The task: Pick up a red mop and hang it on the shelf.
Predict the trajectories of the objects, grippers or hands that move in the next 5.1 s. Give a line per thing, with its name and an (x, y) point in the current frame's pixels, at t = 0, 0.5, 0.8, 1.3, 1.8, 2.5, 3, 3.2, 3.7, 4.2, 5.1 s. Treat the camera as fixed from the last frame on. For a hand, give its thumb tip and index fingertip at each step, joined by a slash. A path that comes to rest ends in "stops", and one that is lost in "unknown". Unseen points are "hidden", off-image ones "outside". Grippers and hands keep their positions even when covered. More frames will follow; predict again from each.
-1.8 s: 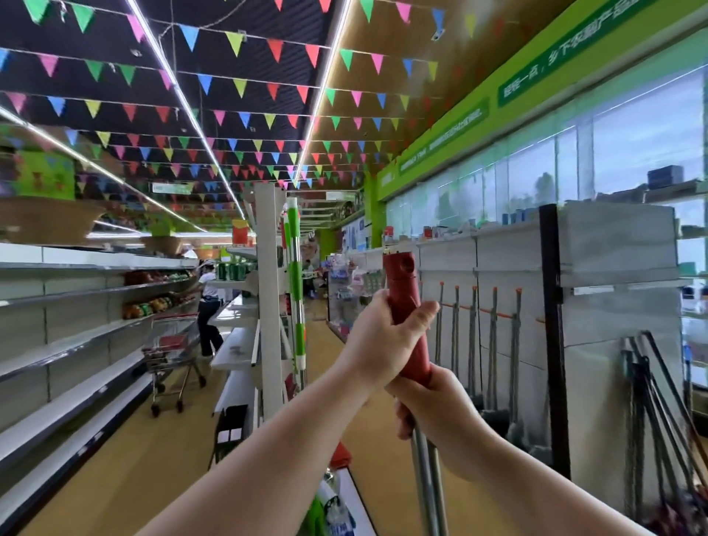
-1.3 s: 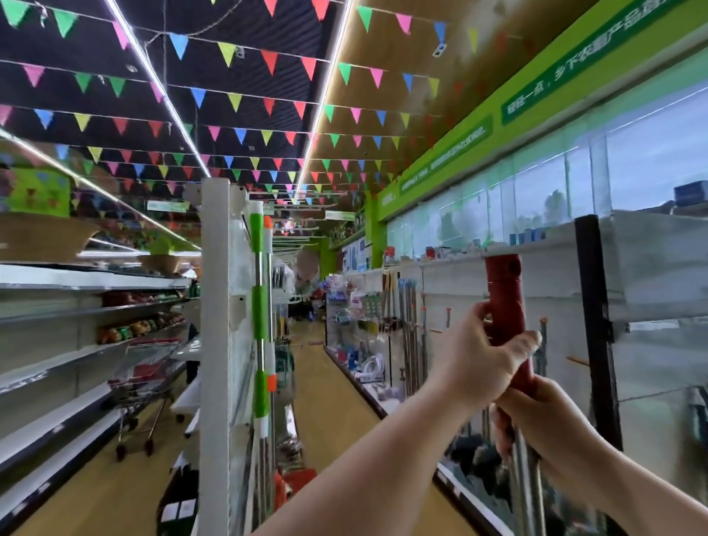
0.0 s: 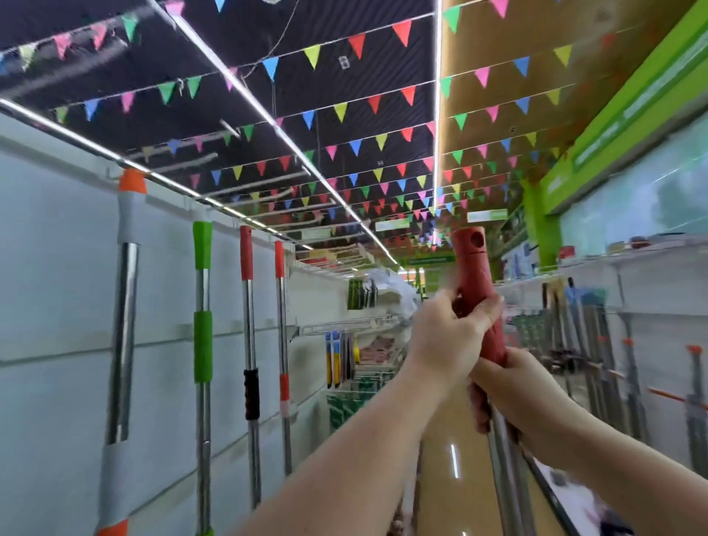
red sponge mop with steel pole: (494, 398) (429, 351) (417, 333) (368, 326) (345, 316) (324, 304) (321, 298) (321, 296) (323, 293) (317, 292) (293, 299)
left hand: (507, 294)/(492, 292) (453, 286)/(450, 286) (436, 283)/(434, 281) (409, 282)/(401, 278) (391, 277)/(384, 269) (373, 272)/(370, 264) (367, 265)/(367, 261) (366, 263)/(365, 260) (367, 261)/(370, 261) (361, 261)/(362, 262) (334, 269)/(327, 264)
right hand: (457, 365)/(466, 386) (431, 323)/(439, 331) (419, 312)/(424, 318) (394, 304)/(401, 308) (376, 291)/(380, 295) (358, 284)/(360, 287) (353, 278)/(356, 281) (352, 277)/(356, 280) (352, 275)/(354, 277) (347, 274)/(348, 276) (325, 288)/(326, 284)

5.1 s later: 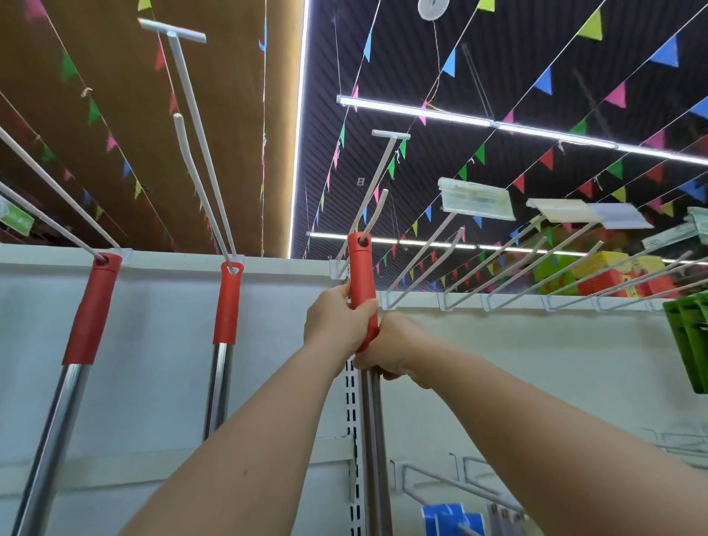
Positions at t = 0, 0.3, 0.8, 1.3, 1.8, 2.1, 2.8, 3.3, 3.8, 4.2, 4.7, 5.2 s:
red sponge mop with steel pole: (371, 387) (365, 383) (357, 382) (359, 418) outside outside outside outside hidden hidden hidden hidden
left hand: (374, 296)/(367, 287) (367, 304)/(358, 295) (355, 316)/(352, 308) (314, 344)/(299, 334) (213, 406)/(198, 376) (85, 497)/(89, 439) unknown
right hand: (356, 362)/(361, 347) (350, 364)/(361, 354) (342, 365)/(349, 350) (332, 382)/(350, 363) (281, 447)/(304, 399) outside/(248, 461) unknown

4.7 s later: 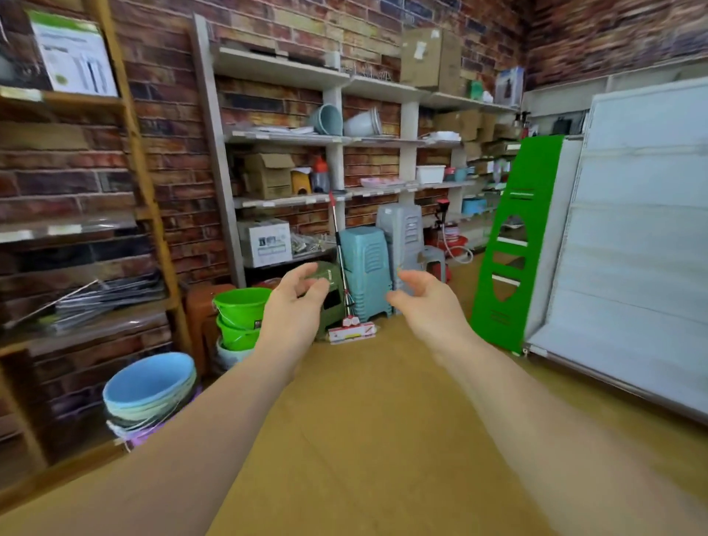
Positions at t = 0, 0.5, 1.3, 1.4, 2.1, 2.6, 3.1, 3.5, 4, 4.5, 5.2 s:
red sponge mop with steel pole: (342, 265) (342, 265) (342, 265) (342, 265) (342, 265) (342, 265) (342, 265) (342, 265) (337, 235) (339, 234) (344, 227)
left hand: (323, 274)/(319, 258) (308, 240)/(307, 235) (323, 205)/(323, 203) (325, 201)/(324, 200) (333, 197)/(333, 196) (329, 196)/(328, 196) (335, 196)/(333, 197) (333, 193)/(332, 194) (333, 196)/(330, 197) (336, 196)/(332, 195) (345, 190)/(343, 188)
right hand: (391, 287)/(399, 262) (347, 247)/(353, 237) (339, 211)/(343, 208) (341, 208)/(344, 206) (347, 201)/(349, 199) (341, 199)/(343, 198) (342, 200)/(344, 200) (336, 197)/(339, 196) (335, 201)/(337, 199) (337, 201)/(339, 199) (339, 196)/(339, 194)

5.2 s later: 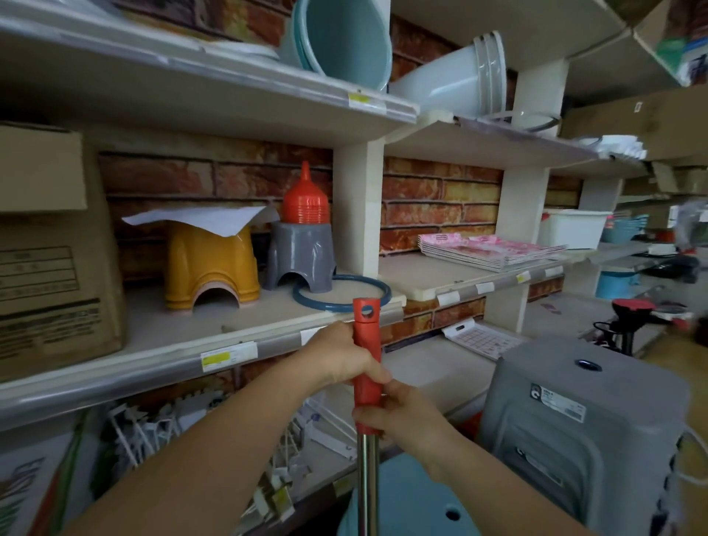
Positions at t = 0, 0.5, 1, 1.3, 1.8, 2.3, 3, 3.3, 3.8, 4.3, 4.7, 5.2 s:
red sponge mop with steel pole: (367, 420) outside hidden hidden hidden hidden hidden hidden hidden hidden hidden hidden
left hand: (394, 376)/(379, 358) outside/(407, 504) unknown
right hand: (348, 413)/(351, 395) outside unknown

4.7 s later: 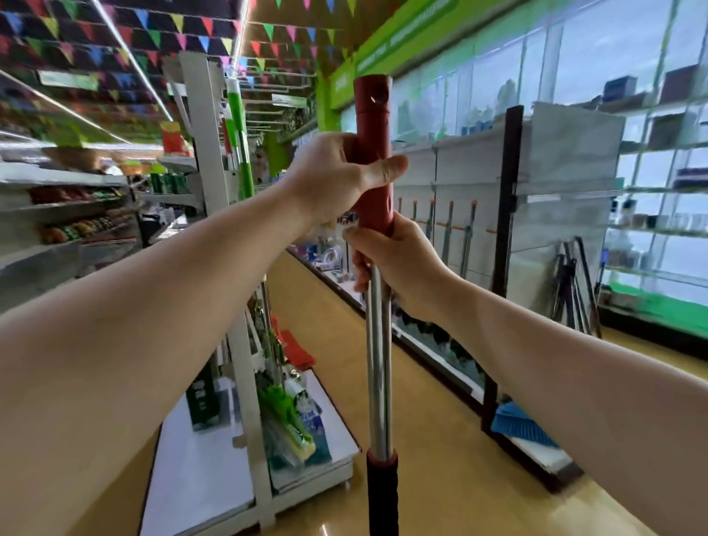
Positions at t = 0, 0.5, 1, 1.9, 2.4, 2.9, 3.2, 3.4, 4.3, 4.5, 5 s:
red sponge mop with steel pole: (379, 315) (386, 251) (365, 211) (299, 174) (287, 150) (284, 141) (268, 140) (256, 145) (220, 154) (223, 160) (247, 179)
left hand: (409, 162)/(394, 164) (403, 154)/(398, 161) (379, 144)/(374, 151) (331, 136)/(325, 138) (324, 117)/(322, 121) (318, 103)/(317, 113) (304, 104)/(296, 111) (291, 108)/(283, 111) (263, 117)/(251, 112) (263, 123)/(254, 115) (282, 135)/(269, 125)
right hand: (343, 235)/(352, 235) (367, 202)/(375, 203) (355, 175)/(361, 178) (315, 154)/(321, 158) (315, 132)/(320, 137) (313, 120)/(317, 125) (300, 122)/(304, 127) (290, 125)/(292, 130) (261, 137)/(257, 141) (265, 136)/(262, 144) (289, 145)/(273, 137)

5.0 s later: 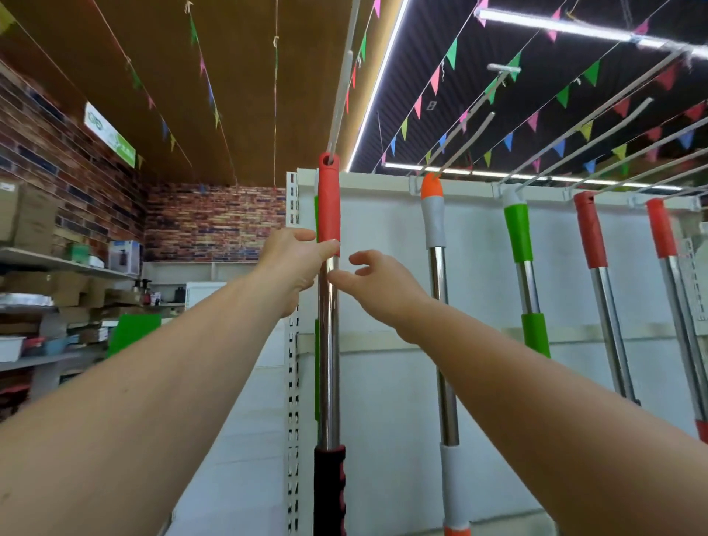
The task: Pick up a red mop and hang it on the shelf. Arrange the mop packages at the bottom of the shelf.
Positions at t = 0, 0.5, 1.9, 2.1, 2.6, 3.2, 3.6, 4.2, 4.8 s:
red sponge mop with steel pole: (329, 348) outside outside outside outside outside outside outside outside
left hand: (339, 238)/(315, 231) (330, 362)/(318, 353) outside unknown
right hand: (326, 263)/(346, 248) (350, 399)/(353, 373) unknown

